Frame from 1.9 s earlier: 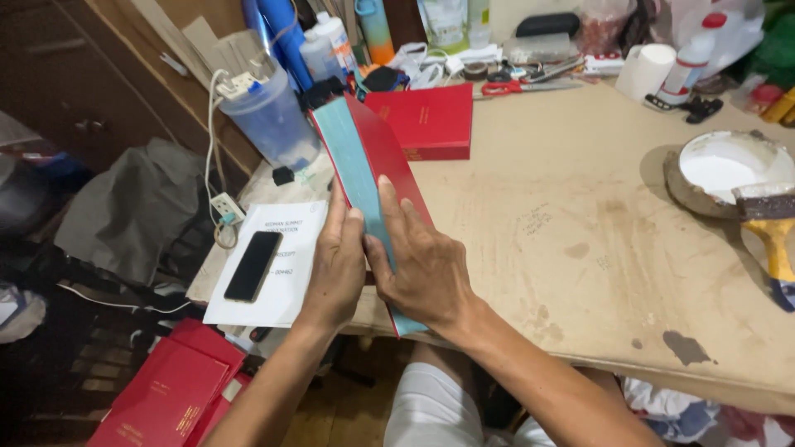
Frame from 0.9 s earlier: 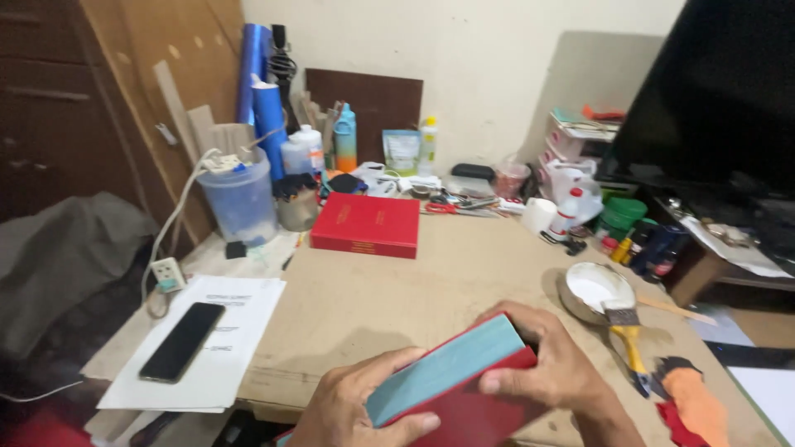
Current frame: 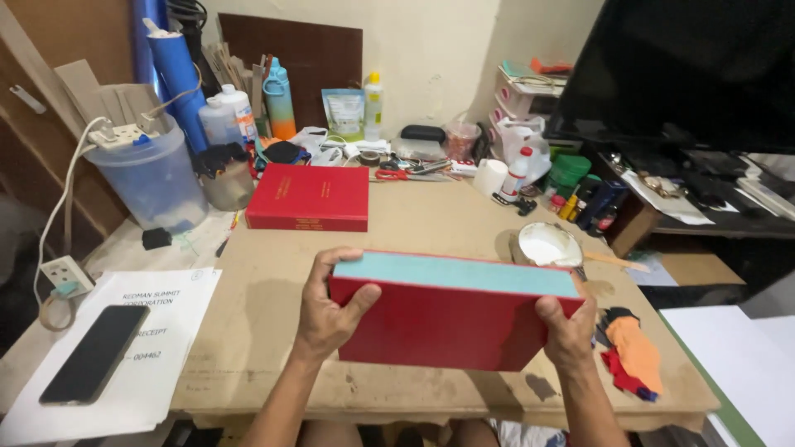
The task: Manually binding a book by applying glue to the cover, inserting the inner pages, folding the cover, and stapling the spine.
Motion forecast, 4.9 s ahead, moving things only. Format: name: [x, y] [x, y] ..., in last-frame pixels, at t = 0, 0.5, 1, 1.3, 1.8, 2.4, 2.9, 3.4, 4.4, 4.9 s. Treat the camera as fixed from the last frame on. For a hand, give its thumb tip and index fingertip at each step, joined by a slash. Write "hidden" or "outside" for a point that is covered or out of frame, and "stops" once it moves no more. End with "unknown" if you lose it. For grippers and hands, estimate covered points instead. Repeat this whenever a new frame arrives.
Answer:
red hardcover book with blue page edges: [450, 310] [435, 319] [445, 281] [404, 275] [373, 287] [397, 295] [378, 306] [375, 293] [374, 300] [374, 300]
orange, black and red rag: [631, 354] [631, 354] [631, 354] [631, 354] [631, 354] [631, 354] [619, 336] [435, 330] [403, 376] [454, 354]
left hand: [372, 289]/[357, 259] [363, 297]/[349, 275] [360, 233]/[313, 206] [405, 240]/[370, 231] [380, 249]/[329, 228] [372, 273]/[326, 211] [343, 261]/[321, 197] [354, 257]/[336, 199] [362, 250]/[334, 200] [357, 248]/[337, 196]
right hand: [542, 305]/[537, 277] [513, 315]/[516, 288] [498, 298]/[525, 285] [422, 312]/[455, 307] [418, 335]/[407, 306] [499, 307]/[486, 295] [632, 347]/[646, 349] [448, 358]/[454, 350] [414, 400]/[401, 397] [472, 391]/[450, 381]

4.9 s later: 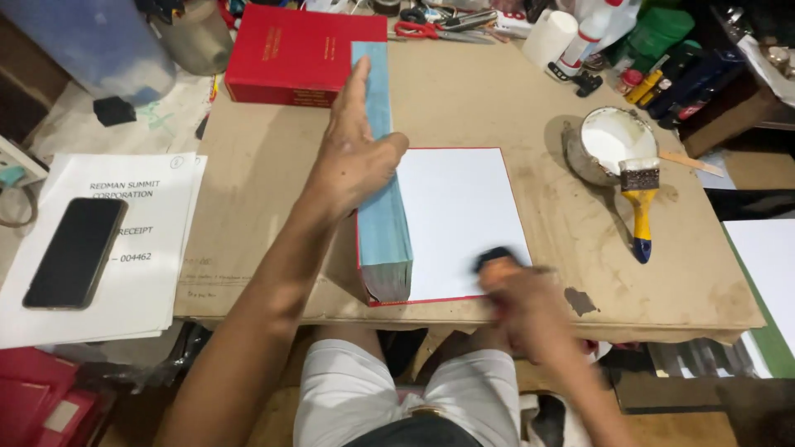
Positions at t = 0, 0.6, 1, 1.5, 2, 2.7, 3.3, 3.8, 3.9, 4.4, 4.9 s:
red hardcover book with blue page edges: [412, 211] [403, 205] [414, 199] [417, 193] [413, 197] [420, 215] [415, 212] [421, 209] stops
orange, black and red rag: [497, 271] [420, 213] [412, 137] [434, 234] [449, 166] [542, 315] [426, 145] [443, 292] [506, 290] [497, 295] [692, 264]
left hand: [392, 141]/[360, 58] [385, 144]/[360, 62] [403, 142]/[378, 51] [410, 138]/[389, 48] [402, 138]/[378, 49] [405, 146]/[393, 59] [408, 138]/[390, 58] stops
right hand: [506, 304]/[483, 293] [416, 241]/[409, 234] [392, 166]/[390, 160] [435, 250]/[427, 239] [454, 194]/[446, 186] [554, 326]/[537, 310] [412, 163]/[413, 159] [452, 324]/[431, 290] [520, 334]/[495, 298] [502, 301]/[497, 304] [692, 275]/[695, 256]

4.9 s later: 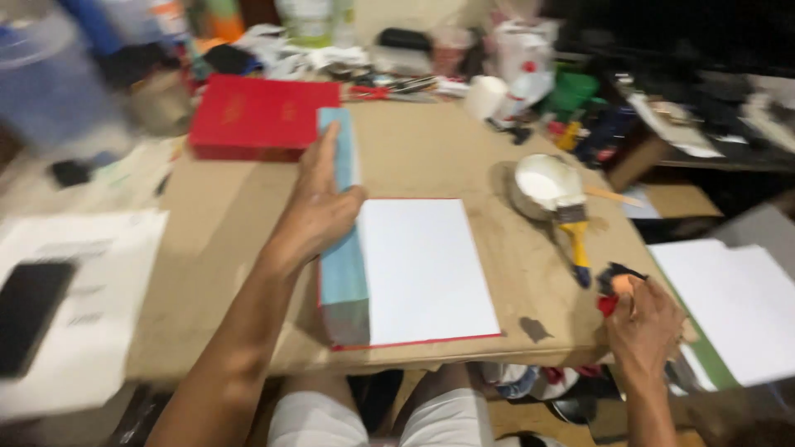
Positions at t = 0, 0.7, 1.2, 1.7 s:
red hardcover book with blue page edges: [375, 255] [407, 251] [413, 266] [384, 274]
orange, black and red rag: [619, 288] [630, 317] stops
left hand: [354, 191]/[333, 126] [413, 342]/[398, 286] [323, 332]/[314, 318] [309, 326]/[313, 309]
right hand: [622, 298]/[622, 281] [456, 233]/[447, 223] [532, 273]/[529, 268] [510, 278]/[507, 262]

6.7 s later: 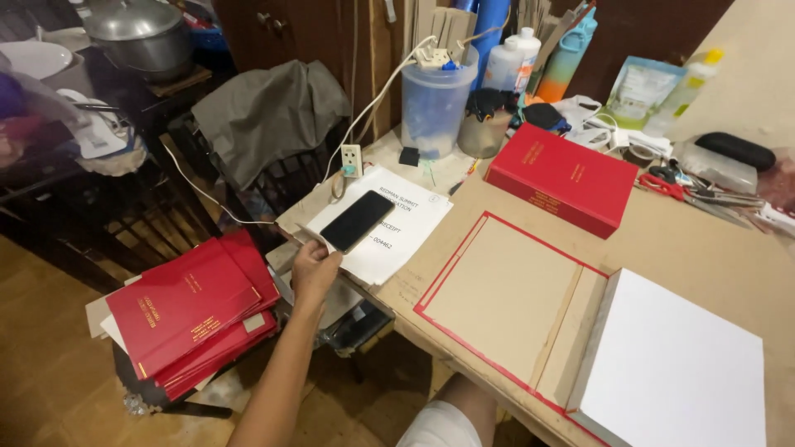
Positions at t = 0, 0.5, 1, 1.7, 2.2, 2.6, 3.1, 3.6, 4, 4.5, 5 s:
stack of printed white sheets: [379, 223] [387, 227] [385, 242] [367, 263] [322, 260] [366, 282] [431, 301] [467, 233] [472, 245] [463, 286] [463, 277]
black smartphone: [356, 221] [356, 221] [356, 221] [403, 190] [419, 181] stops
left hand: [346, 253]/[320, 240] [350, 251]/[328, 238] [346, 264]/[332, 257] [332, 285]/[330, 277] [288, 287]/[282, 278] [313, 261]/[313, 247] [382, 263]/[381, 264] [390, 219]/[380, 198] [393, 229]/[386, 221] [390, 238]/[392, 238] [392, 251]/[381, 235]

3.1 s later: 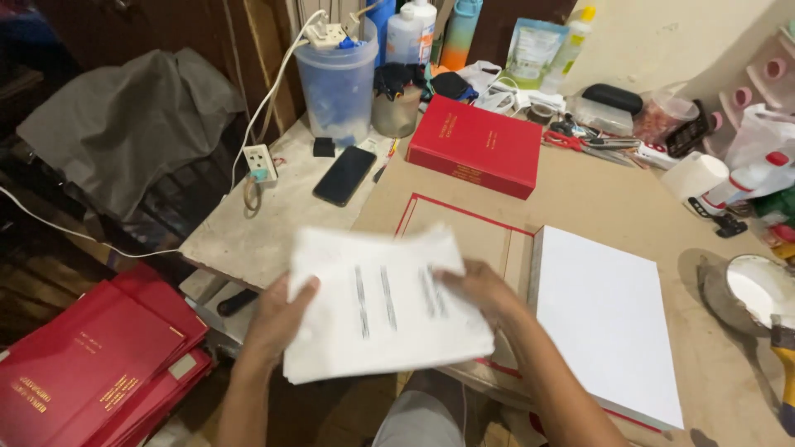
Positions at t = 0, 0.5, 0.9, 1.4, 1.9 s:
stack of printed white sheets: [383, 304] [408, 230] [414, 240] [414, 286] [412, 274]
left hand: [323, 279]/[321, 278] [323, 237]/[305, 214] [327, 243]/[318, 234] [327, 251]/[328, 249] [331, 266]/[315, 249]
right hand: [433, 269]/[439, 267] [498, 250]/[499, 235] [501, 256]/[500, 250] [513, 234]/[514, 267] [518, 262]/[510, 266]

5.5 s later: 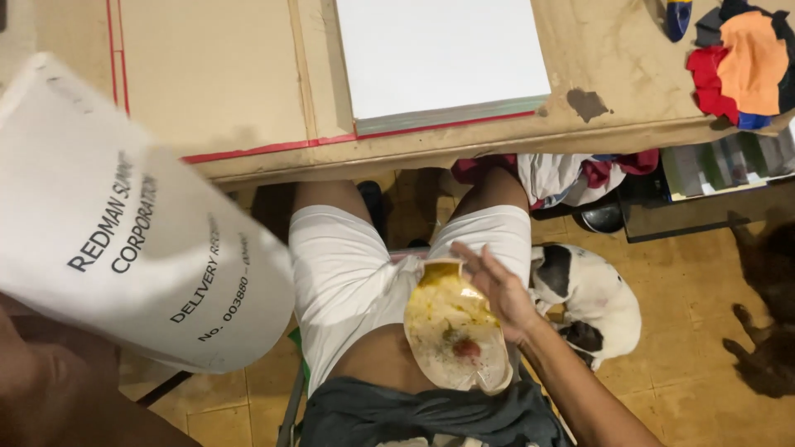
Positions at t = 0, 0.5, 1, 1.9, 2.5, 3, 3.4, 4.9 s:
stack of printed white sheets: hidden [241, 241] [278, 235] [219, 81] outside outside outside outside

